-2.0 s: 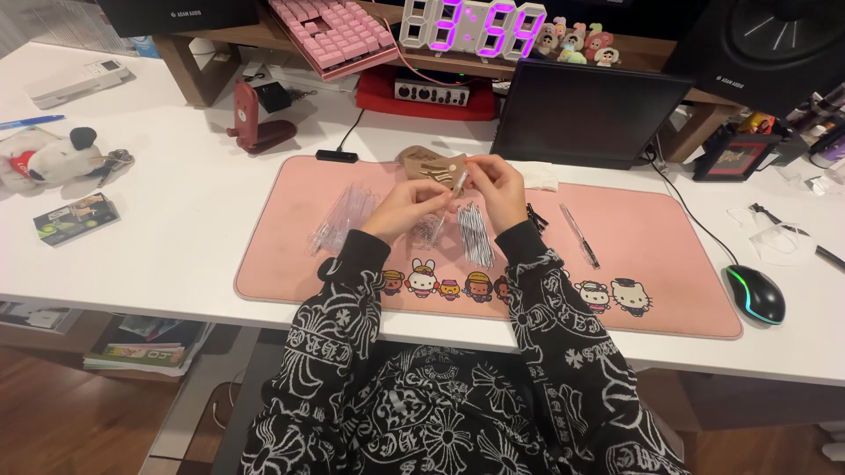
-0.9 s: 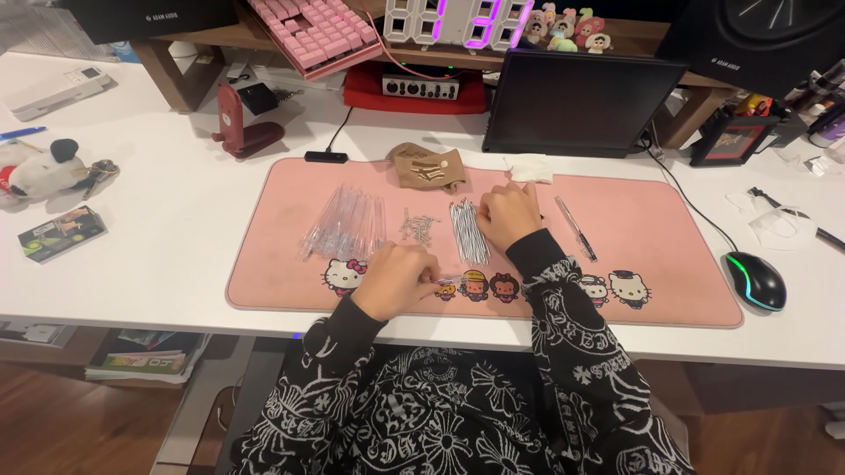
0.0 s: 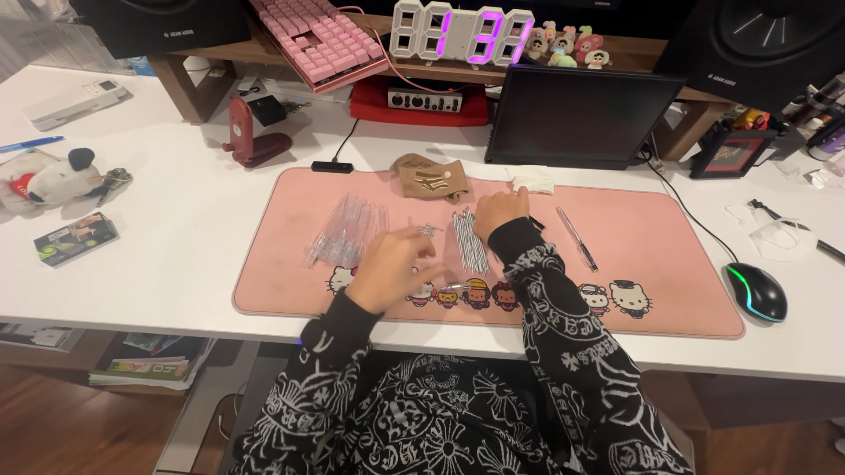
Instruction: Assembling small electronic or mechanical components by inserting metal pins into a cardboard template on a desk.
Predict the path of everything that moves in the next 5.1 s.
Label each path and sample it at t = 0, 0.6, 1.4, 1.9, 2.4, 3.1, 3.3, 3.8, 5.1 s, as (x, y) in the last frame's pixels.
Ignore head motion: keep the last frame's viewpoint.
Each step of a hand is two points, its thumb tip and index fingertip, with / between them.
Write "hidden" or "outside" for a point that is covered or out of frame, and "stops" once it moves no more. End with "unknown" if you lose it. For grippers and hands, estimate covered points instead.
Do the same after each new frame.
thin white pen refill: hidden (444, 184) (386, 148) (458, 144) (451, 155) (456, 158) (449, 147) (457, 165) (456, 165)
left hand: (442, 271)/(433, 258) (452, 195)/(447, 201) (381, 167)/(402, 170) (434, 174)/(438, 175) (442, 179)/(448, 181) (446, 186)/(449, 183) (438, 180)/(443, 179) (445, 188)/(447, 187) (447, 185)/(448, 188)
right hand: (481, 216)/(490, 217) (444, 169)/(444, 169) (404, 187)/(410, 179) (461, 149)/(459, 147) (447, 168)/(446, 162) (453, 162)/(448, 167) (444, 170)/(439, 167) (452, 165)/(448, 169) (451, 161)/(451, 160)

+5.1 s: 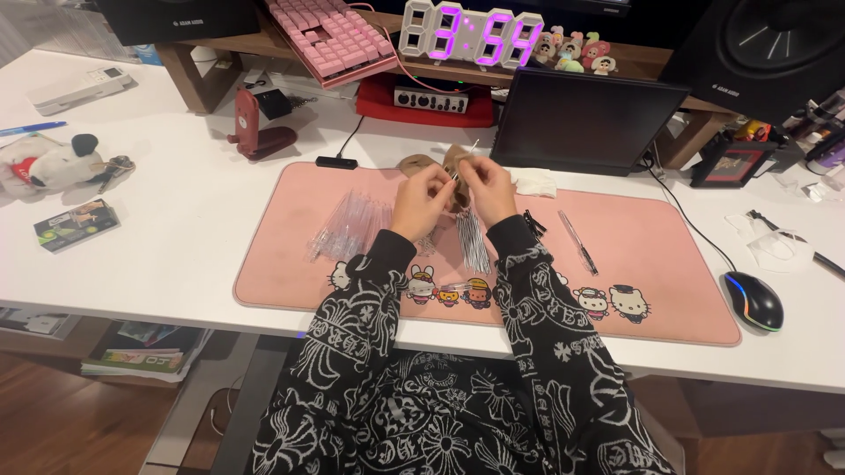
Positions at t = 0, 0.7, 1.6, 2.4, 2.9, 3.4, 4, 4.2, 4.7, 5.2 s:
thin white pen refill: (463, 165) (462, 161) (468, 172) (463, 170) (428, 162) (421, 165) (415, 162) (411, 158) (459, 157) (464, 160)
left hand: (454, 184)/(454, 188) (453, 185)/(453, 188) (456, 196)/(459, 198) (444, 181)/(450, 185) (415, 151)/(420, 152) (434, 168)/(438, 163) (437, 170)/(438, 164) (426, 161)/(431, 160) (449, 177)/(452, 180) (450, 185)/(450, 181)
right hand: (458, 161)/(457, 160) (455, 164)/(454, 164) (473, 156)/(470, 157) (474, 154)/(471, 154) (455, 166)/(457, 166) (452, 171)/(455, 169) (450, 175)/(454, 173) (450, 173)/(454, 170) (453, 172)/(453, 167) (457, 166)/(455, 170)

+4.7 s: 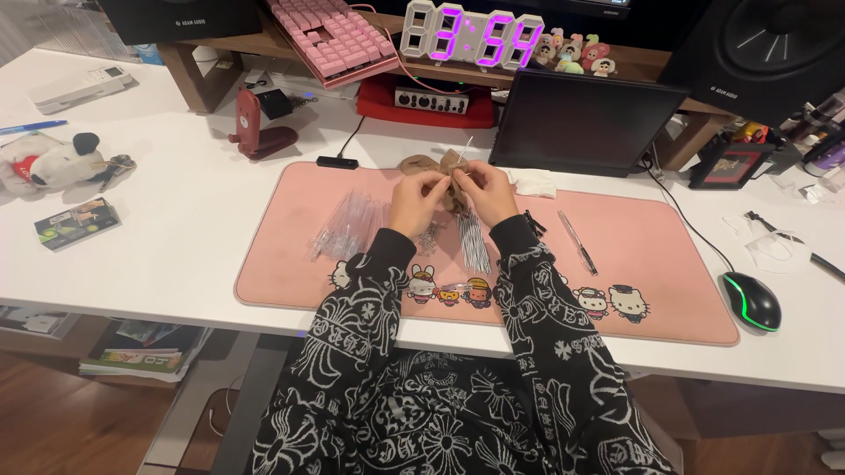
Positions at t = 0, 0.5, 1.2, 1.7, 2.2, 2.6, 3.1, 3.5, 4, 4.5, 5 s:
right hand: (454, 173)/(454, 168) (458, 167)/(456, 171) (460, 165)/(459, 170) (452, 173)/(453, 175) (459, 168)/(459, 173) (463, 166)/(460, 169) (458, 169)/(459, 172) (468, 160)/(465, 164) (455, 168)/(455, 173) (469, 159)/(464, 166) (472, 156)/(470, 159)

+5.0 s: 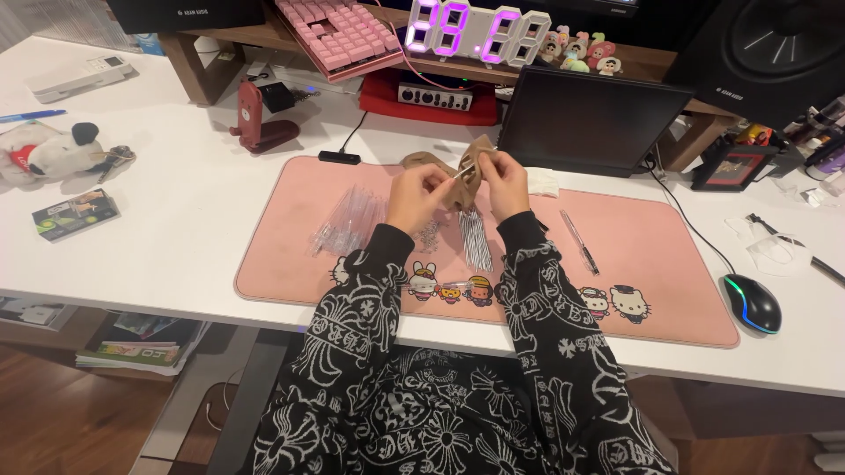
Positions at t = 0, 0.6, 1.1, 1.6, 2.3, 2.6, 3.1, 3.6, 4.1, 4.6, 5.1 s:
thin white pen refill: (465, 170) (446, 159) (431, 160) (425, 157) (418, 156) (452, 165) (468, 169) (460, 170) (431, 161) (419, 157) (461, 162)
left hand: (453, 181)/(454, 181) (435, 159)/(435, 160) (438, 161)/(439, 158) (433, 159)/(435, 156) (433, 159)/(438, 157) (438, 163)/(441, 166) (461, 185)/(459, 187) (445, 174)/(445, 172) (434, 158)/(434, 159) (423, 155)/(428, 154) (454, 177)/(455, 181)
right hand: (476, 154)/(473, 156) (481, 151)/(477, 155) (461, 166)/(464, 165) (454, 175)/(459, 171) (453, 173)/(460, 173) (463, 165)/(464, 159) (469, 161)/(468, 161) (477, 153)/(474, 155) (459, 169)/(462, 165) (461, 168)/(464, 164) (456, 171)/(456, 166)

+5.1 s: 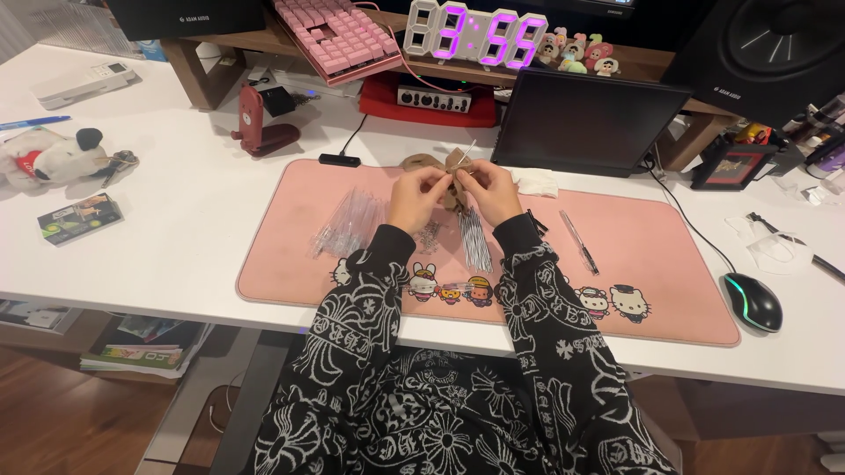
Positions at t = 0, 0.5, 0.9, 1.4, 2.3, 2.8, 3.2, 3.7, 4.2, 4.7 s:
clear plastic pen barrel: (457, 284) (457, 284) (457, 284) (457, 284) (457, 284) (457, 284) (462, 283) (453, 234) (449, 223) (442, 219)
thin white pen refill: (459, 162) (462, 165) (464, 170) (447, 154) (481, 176) (499, 186) (493, 185) (506, 176) stops
left hand: (453, 178)/(454, 181) (454, 186)/(456, 183) (454, 186)/(457, 184) (438, 172)/(442, 170) (471, 196)/(475, 195) (476, 273)/(462, 261) (460, 293)/(457, 281) (460, 237)/(458, 231) (465, 196)/(475, 194) (453, 191)/(467, 193)
right hand: (454, 172)/(455, 167) (458, 169)/(459, 171) (478, 155)/(474, 158) (491, 151)/(491, 144) (491, 157)/(480, 159) (510, 153)/(504, 147) (509, 155)/(504, 150) (520, 152)/(521, 142) stops

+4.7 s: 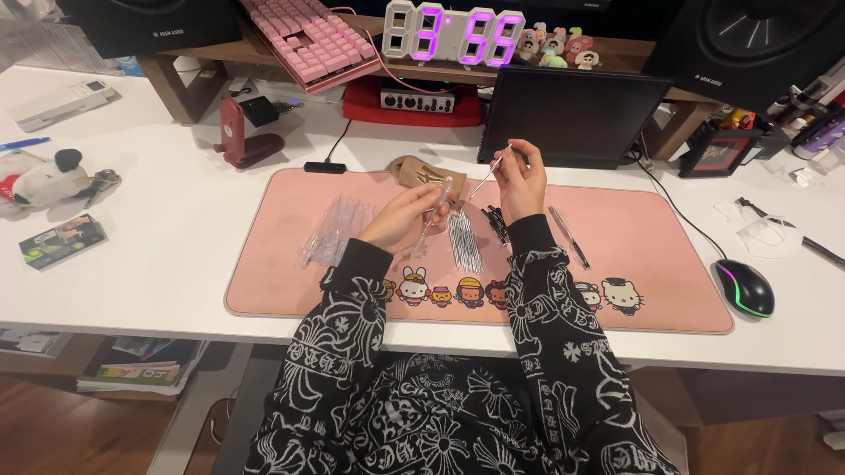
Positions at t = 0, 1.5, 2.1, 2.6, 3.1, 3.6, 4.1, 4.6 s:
thin white pen refill: (487, 174) (486, 175) (482, 178) (479, 178) (459, 192) (443, 209) (438, 215) (434, 214)
left hand: (440, 193)/(454, 194) (452, 211)/(463, 206) (455, 213)/(464, 209) (453, 213)/(464, 209) (451, 206)/(460, 201) (448, 197)/(457, 195) (443, 196)/(451, 191) (440, 194)/(449, 189)
right hand: (506, 150)/(512, 141) (508, 148)/(513, 141) (500, 151)/(505, 142) (498, 151)/(502, 143) (472, 163)/(475, 154) (456, 174)/(454, 168) (453, 178)/(450, 175) (449, 180)/(445, 177)

